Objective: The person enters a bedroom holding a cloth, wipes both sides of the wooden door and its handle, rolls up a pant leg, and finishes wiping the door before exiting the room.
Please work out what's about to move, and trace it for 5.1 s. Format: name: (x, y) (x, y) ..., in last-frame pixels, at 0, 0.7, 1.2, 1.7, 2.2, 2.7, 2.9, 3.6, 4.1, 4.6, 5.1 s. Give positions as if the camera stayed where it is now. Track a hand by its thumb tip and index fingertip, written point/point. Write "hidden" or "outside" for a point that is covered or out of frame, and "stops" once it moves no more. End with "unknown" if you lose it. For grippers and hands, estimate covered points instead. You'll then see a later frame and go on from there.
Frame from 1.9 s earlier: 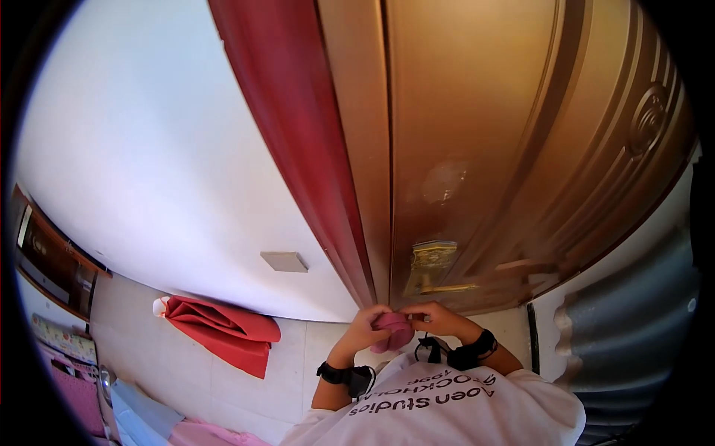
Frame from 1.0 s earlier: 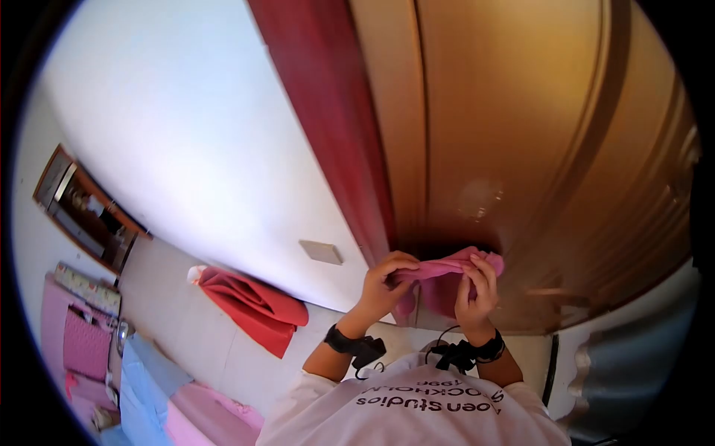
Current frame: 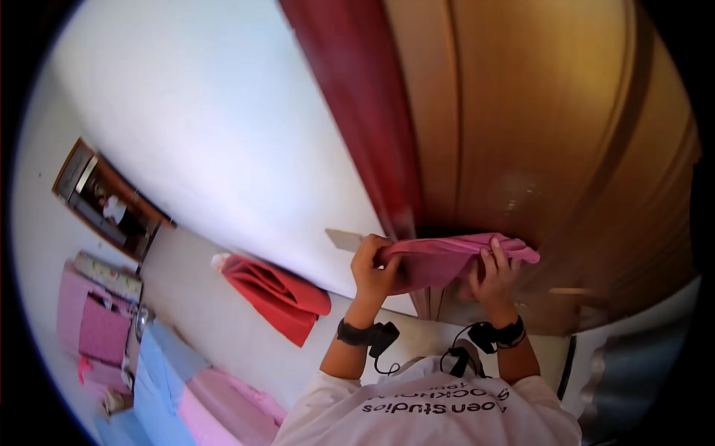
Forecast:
pink cleaning cloth: (447, 256) (472, 218) (458, 192) (421, 203) (417, 251) (417, 223) (419, 260) (439, 266) (497, 270) (502, 262) (496, 269)
left hand: (396, 255)/(390, 248) (427, 232)/(399, 210) (425, 202)/(385, 166) (407, 221)/(385, 186) (417, 266)/(403, 240) (426, 246)/(404, 215) (421, 276)/(407, 248) (428, 274)/(400, 248) (484, 283)/(505, 258) (483, 281)/(491, 257) (492, 290)/(509, 270)
right hand: (477, 264)/(483, 249) (497, 238)/(502, 216) (488, 217)/(499, 187) (436, 234)/(434, 196) (415, 271)/(412, 242) (420, 250)/(413, 211) (427, 282)/(422, 255) (458, 295)/(462, 270) (500, 297)/(513, 273) (491, 291)/(504, 264) (495, 292)/(518, 274)

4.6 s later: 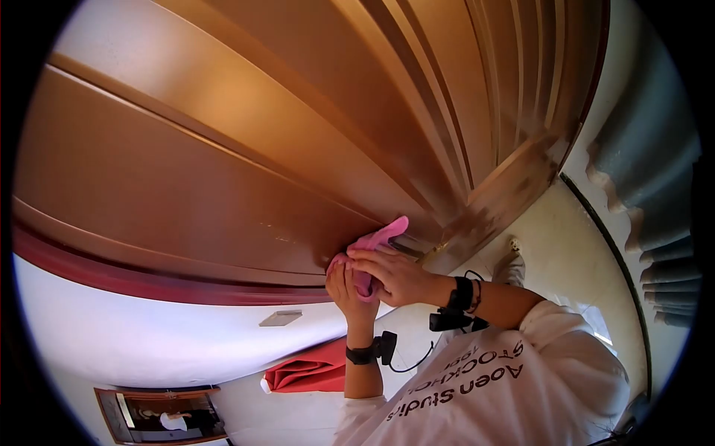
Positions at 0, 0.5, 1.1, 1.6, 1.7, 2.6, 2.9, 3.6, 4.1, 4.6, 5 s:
pink cleaning cloth: (366, 254) (370, 262) (378, 284) (344, 289) (347, 270) (366, 348) (407, 322) (413, 259) (412, 267) (403, 278) (405, 288)
left hand: (374, 276)/(352, 261) (388, 276)/(382, 251) (365, 284)/(356, 275) (312, 310)/(321, 287) (343, 296)/(342, 273) (315, 365)/(337, 356) (348, 320)/(352, 311) (386, 266)/(398, 264) (385, 302)/(383, 290) (364, 305)/(376, 296) (371, 319)/(384, 309)
right hand: (378, 285)/(359, 262) (389, 278)/(389, 250) (400, 290)/(389, 276) (376, 267)/(366, 255) (369, 276)/(351, 263) (431, 306)/(421, 307) (448, 259)/(441, 256) (409, 281)/(402, 264) (429, 265)/(425, 254) (431, 265)/(423, 260) (441, 266)/(438, 260)

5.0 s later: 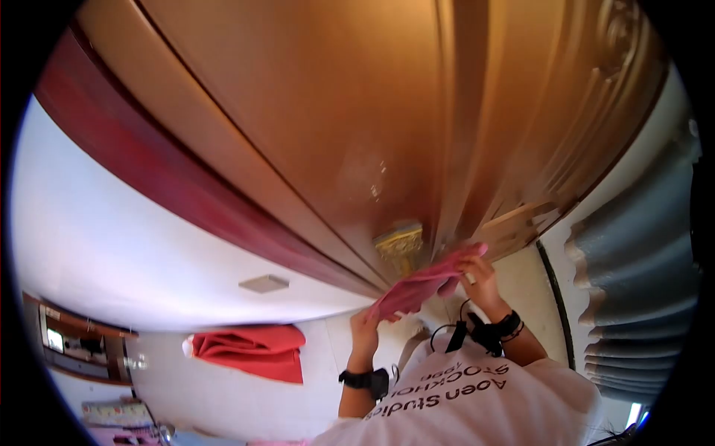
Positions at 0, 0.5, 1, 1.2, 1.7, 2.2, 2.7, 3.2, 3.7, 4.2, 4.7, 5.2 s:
pink cleaning cloth: (422, 285) (464, 289) (495, 319) (482, 301) (373, 303) (205, 247) (286, 273) (296, 249) (364, 301) (283, 433) outside outside
left hand: (379, 308)/(390, 302) (392, 405)/(393, 398) (398, 406)/(396, 400) (385, 404)/(384, 398) (339, 404)/(343, 400) (239, 323)/(242, 310) (280, 323)/(281, 300) (313, 286)/(290, 262) (355, 343)/(347, 321) (280, 432)/(285, 425) outside outside
right hand: (461, 274)/(462, 268) (467, 292)/(469, 287) (497, 301)/(499, 295) (492, 290)/(495, 283) (391, 274)/(396, 264) (201, 240)/(179, 210) (284, 279)/(273, 260) (286, 268)/(271, 251) (349, 309)/(338, 295) (288, 437)/(279, 433) (283, 438)/(279, 433) (226, 441)/(232, 443)

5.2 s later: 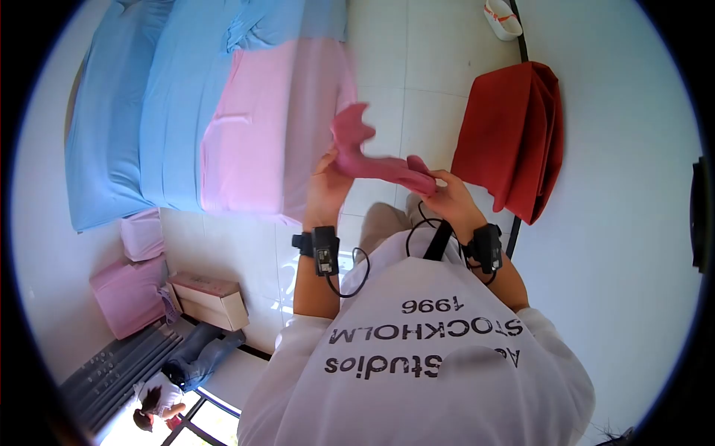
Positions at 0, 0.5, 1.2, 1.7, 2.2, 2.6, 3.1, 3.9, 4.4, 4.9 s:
pink cleaning cloth: (374, 159) (325, 41) outside outside hidden hidden hidden hidden hidden hidden
left hand: (334, 154)/(345, 138) (280, 43)/(290, 38) outside outside outside unknown
right hand: (433, 173)/(420, 172) (372, 30)/(365, 30) outside outside unknown

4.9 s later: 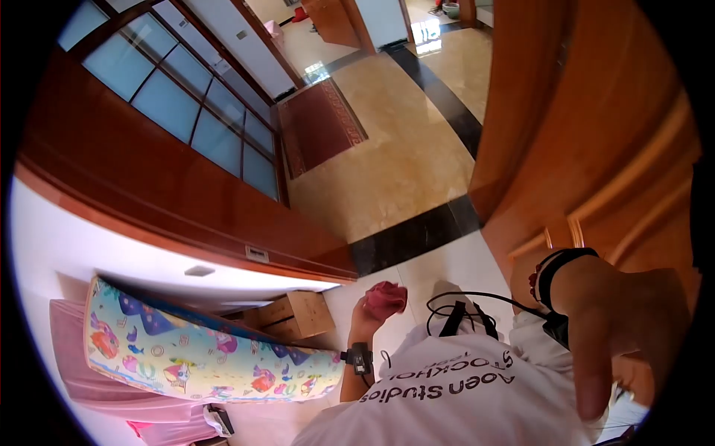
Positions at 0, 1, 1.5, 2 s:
pink cleaning cloth: (385, 299) (353, 64) (358, 35) (339, 26)
left hand: (372, 293)/(385, 283) (346, 61)/(356, 61) (355, 31)/(359, 32) (323, 30)/(324, 31)

